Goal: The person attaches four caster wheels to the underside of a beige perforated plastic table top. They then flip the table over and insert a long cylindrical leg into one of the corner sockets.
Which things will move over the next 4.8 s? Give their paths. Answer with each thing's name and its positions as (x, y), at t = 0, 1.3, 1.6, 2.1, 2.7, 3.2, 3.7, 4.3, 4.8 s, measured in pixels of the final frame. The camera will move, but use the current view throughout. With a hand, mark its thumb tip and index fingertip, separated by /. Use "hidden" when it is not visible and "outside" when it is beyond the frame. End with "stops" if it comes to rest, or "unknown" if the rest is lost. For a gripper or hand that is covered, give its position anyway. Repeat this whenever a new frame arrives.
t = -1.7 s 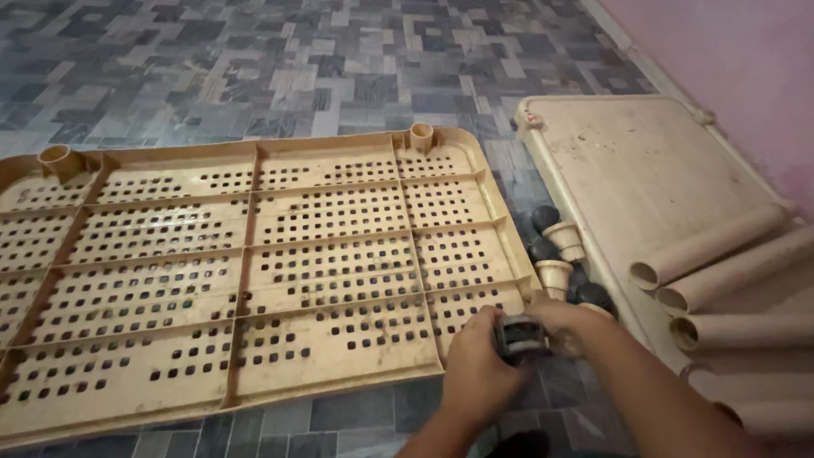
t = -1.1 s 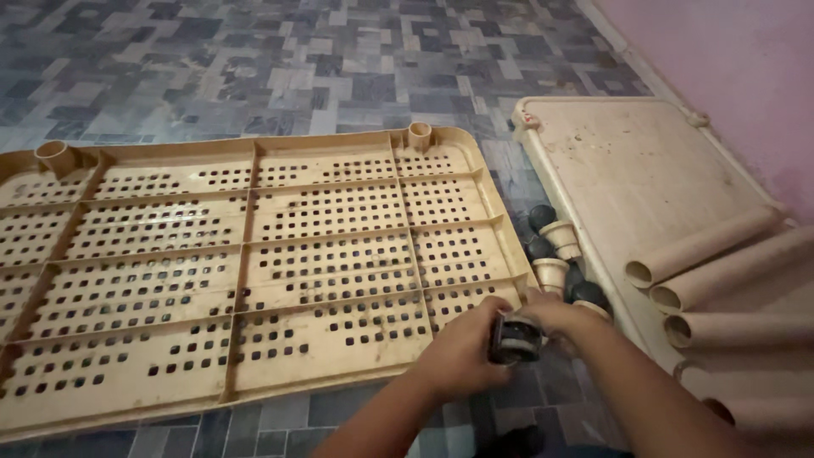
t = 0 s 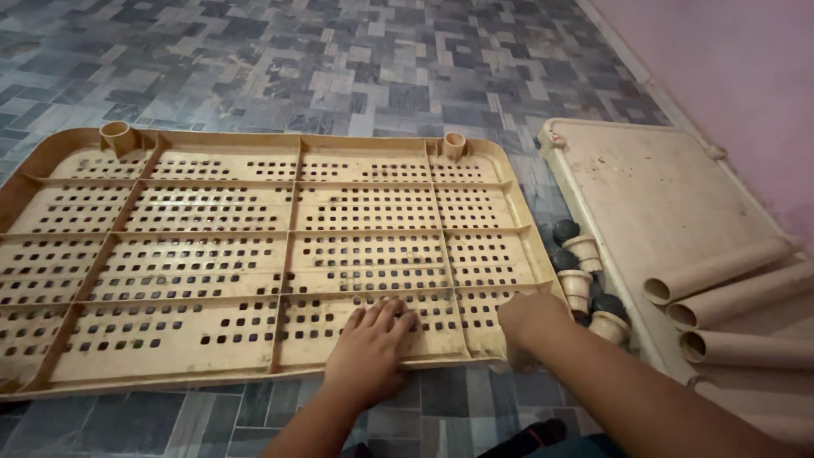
right hand: (535, 363)/(525, 339) (511, 360)/(519, 339) (510, 354)/(522, 336) (504, 371)/(511, 320) (540, 362)/(510, 334) (536, 360)/(515, 337) (528, 372)/(533, 345) (516, 358)/(521, 331) (492, 350)/(522, 335)

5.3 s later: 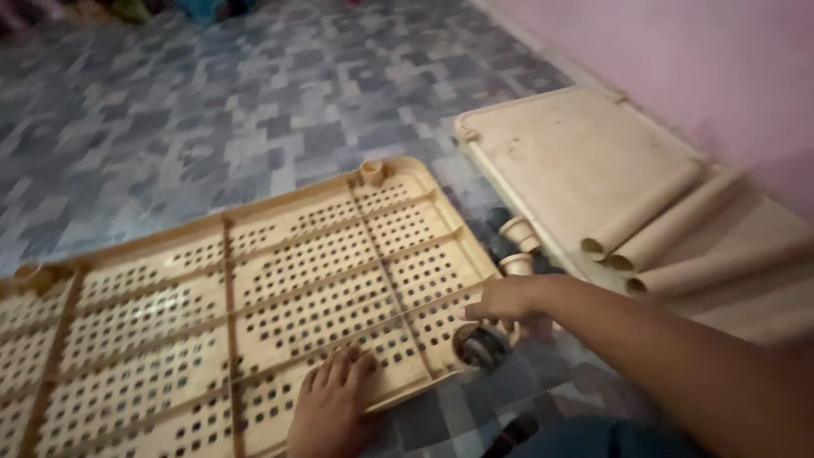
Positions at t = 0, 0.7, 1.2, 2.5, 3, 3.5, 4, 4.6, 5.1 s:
black caster wheel with beige plug: (550, 304) (550, 304) hidden (213, 342) (111, 407) (23, 444) outside outside outside
right hand: (458, 319)/(493, 326) (524, 310)/(532, 296) (537, 305)/(536, 273) (235, 375)/(248, 326) outside/(239, 427) outside/(264, 418) outside/(269, 419) outside/(251, 421) outside/(260, 420)

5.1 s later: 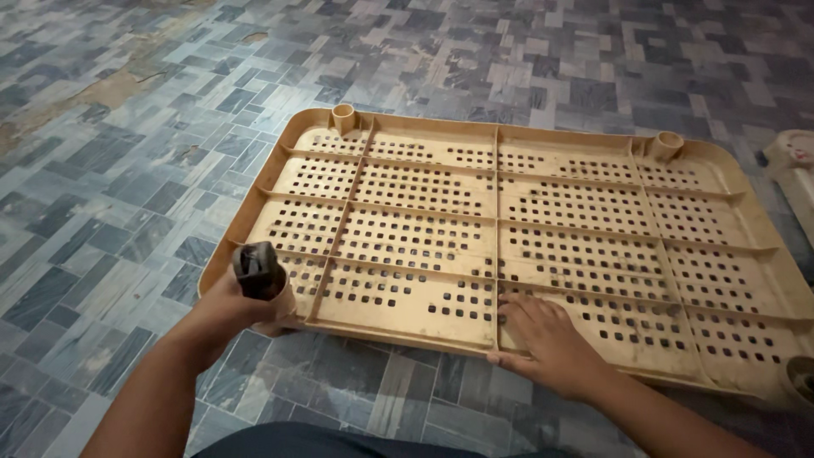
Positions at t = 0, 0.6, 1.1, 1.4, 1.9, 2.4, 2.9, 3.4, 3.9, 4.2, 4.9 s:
black caster wheel with beige plug: (262, 279) (244, 277) (241, 285) (245, 284) (238, 280) (244, 287) (249, 278) (250, 287) (243, 285) (246, 284) (253, 287)
left hand: (276, 314)/(281, 271) (260, 310)/(250, 261) (248, 325)/(253, 283) (255, 325)/(260, 286) (270, 298)/(246, 267) (265, 315)/(265, 287) (280, 291)/(253, 270) (274, 310)/(267, 284) (282, 292)/(250, 289) (273, 290)/(249, 279) (275, 303)/(265, 289)
right hand: (490, 357)/(502, 312) (485, 354)/(493, 298) (472, 358)/(469, 311) (472, 359)/(469, 312) (473, 357)/(469, 311) (478, 362)/(474, 316) (477, 353)/(473, 311) (482, 356)/(474, 311) (465, 341)/(464, 290) (388, 348)/(395, 290) (382, 342)/(402, 289)

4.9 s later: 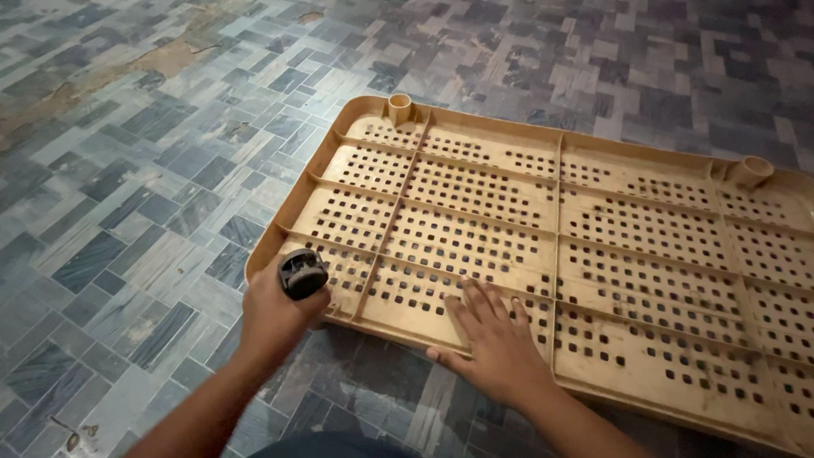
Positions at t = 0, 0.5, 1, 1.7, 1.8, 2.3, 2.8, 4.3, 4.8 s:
black caster wheel with beige plug: (303, 276) (297, 273) (298, 277) (298, 274) (299, 275) (298, 283) (269, 268) (262, 281) (262, 282)
left hand: (323, 295)/(312, 279) (323, 288)/(306, 268) (323, 303)/(317, 275) (319, 289)/(308, 272) (318, 291)/(309, 272) (294, 314)/(268, 275) (280, 293)/(289, 272) (285, 310)/(298, 291) (281, 308)/(279, 291)

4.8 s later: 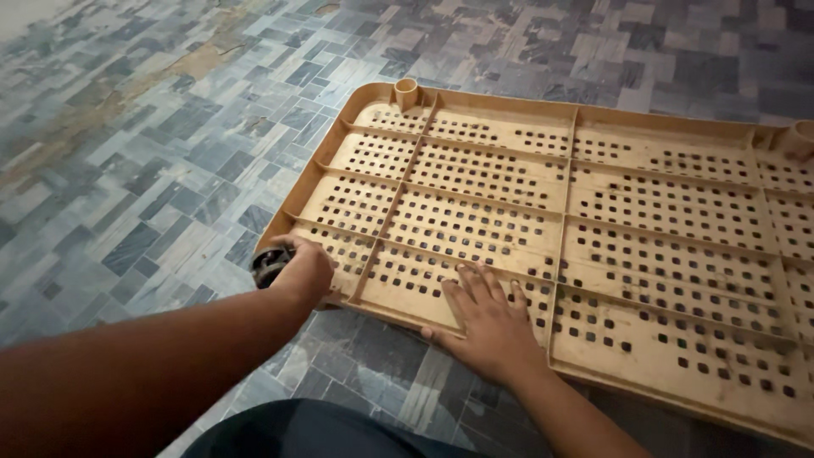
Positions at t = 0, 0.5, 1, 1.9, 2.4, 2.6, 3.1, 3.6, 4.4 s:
beige perforated plastic table top: (565, 215) (565, 215) (565, 215) (565, 215) (565, 215) (567, 207) (547, 229) (518, 239) (474, 247)
black caster wheel with beige plug: (273, 266) (266, 258) (273, 262) (289, 271) (289, 271) (289, 271) (289, 271) hidden hidden
left hand: (295, 291)/(294, 274) (305, 283)/(311, 275) (284, 282)/(288, 265) (505, 299)/(522, 252) (616, 322)/(616, 265) (613, 313)/(618, 277) (618, 324)/(607, 312) (677, 308)/(627, 301) (768, 309)/(778, 258)
right hand: (424, 328)/(449, 281) (424, 330)/(447, 280) (422, 329)/(444, 280) (481, 312)/(496, 261) (618, 342)/(638, 280) (619, 342)/(634, 287) (639, 339)/(644, 324) (685, 331)/(680, 323) outside

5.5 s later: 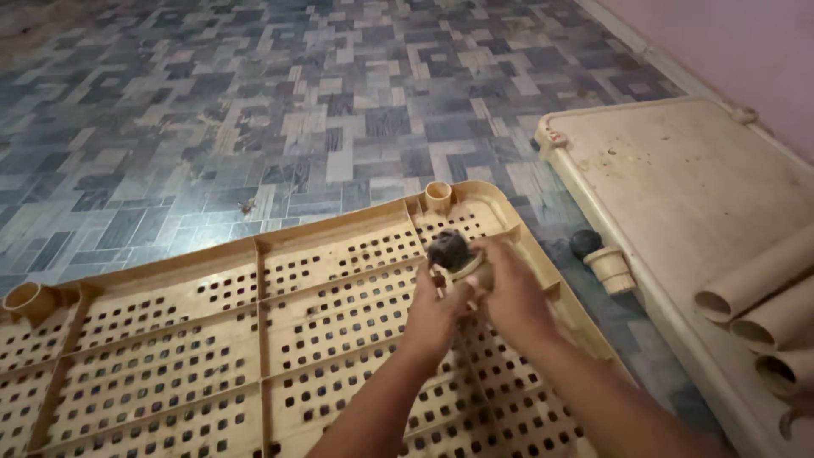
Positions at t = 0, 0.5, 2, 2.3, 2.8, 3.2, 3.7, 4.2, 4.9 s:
black caster wheel with beige plug: (459, 262) (414, 250) (429, 149) (434, 148) (444, 152) stops
left hand: (469, 283)/(439, 260) (441, 256)/(406, 256) (447, 173)/(427, 147) (447, 175)/(427, 147) (456, 186)/(427, 151) (454, 181)/(433, 159) (454, 192)/(436, 162) (457, 186)/(429, 158) (455, 181)/(432, 159)
right hand: (476, 290)/(473, 249) (442, 303)/(449, 255) (443, 324)/(450, 271) (440, 324)/(448, 271) (438, 319)/(448, 272) (436, 318)/(446, 271) stops

